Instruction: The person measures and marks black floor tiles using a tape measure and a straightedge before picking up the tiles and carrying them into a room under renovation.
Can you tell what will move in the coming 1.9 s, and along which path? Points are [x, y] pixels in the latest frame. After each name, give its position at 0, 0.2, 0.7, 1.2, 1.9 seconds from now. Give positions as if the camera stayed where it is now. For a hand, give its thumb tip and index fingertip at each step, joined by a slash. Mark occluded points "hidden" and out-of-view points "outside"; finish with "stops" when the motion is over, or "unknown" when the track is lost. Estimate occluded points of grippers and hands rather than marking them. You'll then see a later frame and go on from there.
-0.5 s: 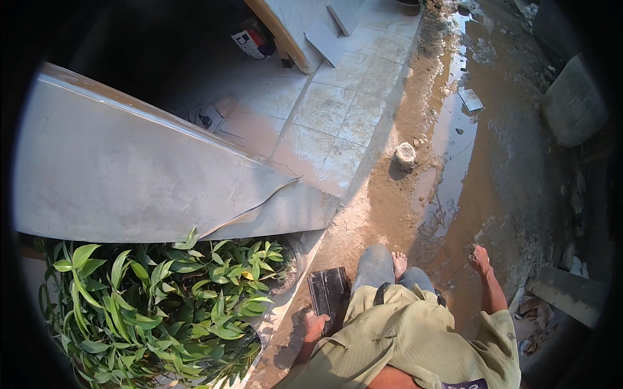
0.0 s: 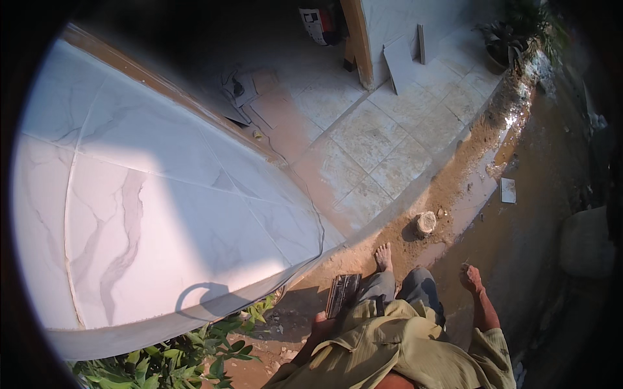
stack of black floor tiles: [343, 296] [360, 278] [367, 226] [348, 161] [295, 111]
left hand: [342, 315]/[337, 317] [358, 302]/[353, 300] [375, 251]/[368, 250] [355, 173]/[350, 176] [296, 114]/[294, 121]
right hand: [470, 274]/[469, 272] [471, 239]/[471, 238] [466, 150]/[466, 148] [423, 85]/[422, 83] [354, 54]/[355, 53]

